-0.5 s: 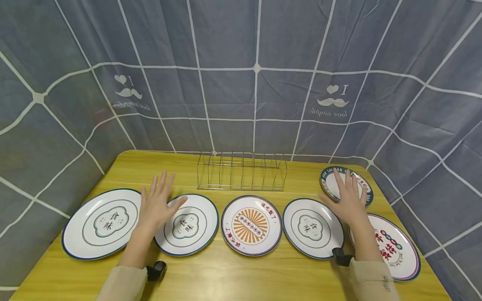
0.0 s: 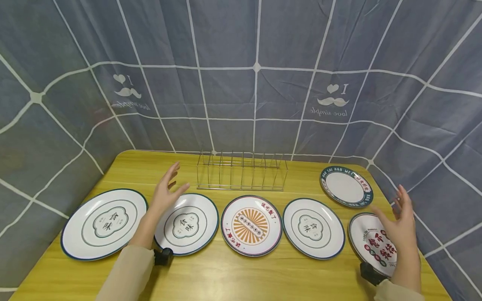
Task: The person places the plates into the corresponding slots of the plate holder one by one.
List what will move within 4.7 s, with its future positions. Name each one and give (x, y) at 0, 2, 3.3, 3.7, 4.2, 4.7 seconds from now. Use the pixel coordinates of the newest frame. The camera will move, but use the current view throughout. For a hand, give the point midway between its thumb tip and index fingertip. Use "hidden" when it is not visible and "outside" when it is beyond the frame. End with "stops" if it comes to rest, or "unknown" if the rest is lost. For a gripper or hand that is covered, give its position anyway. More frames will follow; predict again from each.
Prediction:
white plate with red characters: (380, 245) (385, 247) (395, 224) (364, 190) (306, 155) (252, 146)
left hand: (181, 173) (200, 163) stops
right hand: (386, 197) (406, 248) (427, 226) (394, 191) (329, 155) (268, 141)

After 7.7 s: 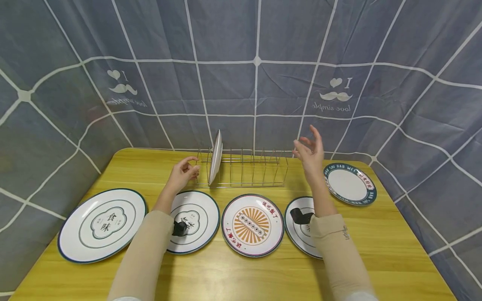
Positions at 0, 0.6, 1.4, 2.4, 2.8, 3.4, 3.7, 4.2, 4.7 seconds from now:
plate with teal lettered rim: (349, 184) (349, 184) (349, 184) (347, 185) (348, 186) (352, 165) (339, 152) (295, 142) (255, 143)
right hand: (301, 134) (378, 161) (379, 191) (365, 197) (370, 194) (376, 172) (363, 157) (315, 143) (271, 142)

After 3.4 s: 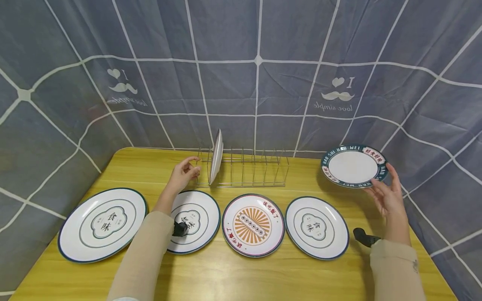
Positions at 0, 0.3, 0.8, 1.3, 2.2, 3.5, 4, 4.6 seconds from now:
plate with teal lettered rim: (354, 166) (341, 153) (296, 142) (256, 144) (227, 156) stops
right hand: (377, 173) (365, 157) (317, 143) (272, 141) (225, 154) (261, 143) (324, 158) (359, 191)

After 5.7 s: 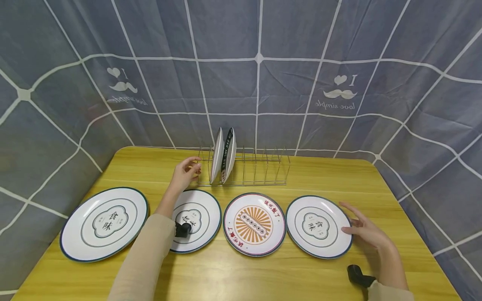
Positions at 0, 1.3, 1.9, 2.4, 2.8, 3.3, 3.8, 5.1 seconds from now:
blue-rimmed white plate with black characters: (319, 227) (328, 181) (285, 151) (259, 146) (248, 145) (242, 152) stops
right hand: (337, 216) (356, 183) (307, 153) (268, 149) (248, 150) (238, 157) (235, 160) (286, 184)

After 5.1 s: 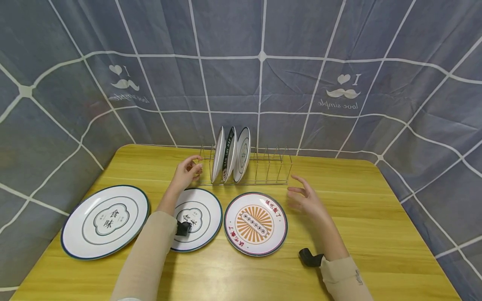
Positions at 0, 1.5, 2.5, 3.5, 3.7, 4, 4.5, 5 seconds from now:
plate with orange sunburst: (255, 223) (259, 223) (291, 166) (263, 144) (258, 146) (255, 151) (254, 153) (254, 155)
right hand: (288, 184) (278, 212) (315, 167) (266, 151) (259, 153) (254, 157) (252, 161) (255, 163)

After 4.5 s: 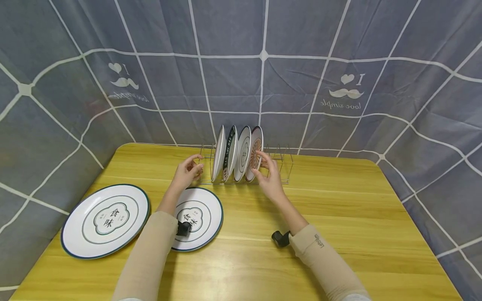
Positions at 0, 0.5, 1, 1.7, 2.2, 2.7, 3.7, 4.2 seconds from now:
blue-rimmed white plate with black characters: (191, 219) (191, 219) (191, 219) (190, 220) (192, 221) (196, 212) (258, 165) (304, 141)
left hand: (201, 162) (200, 162) (182, 175) (161, 217) (166, 225) (166, 216) (184, 180) (192, 164)
right hand: (252, 161) (255, 163) (251, 188) (217, 204) (213, 213) (218, 203) (286, 169) (324, 154)

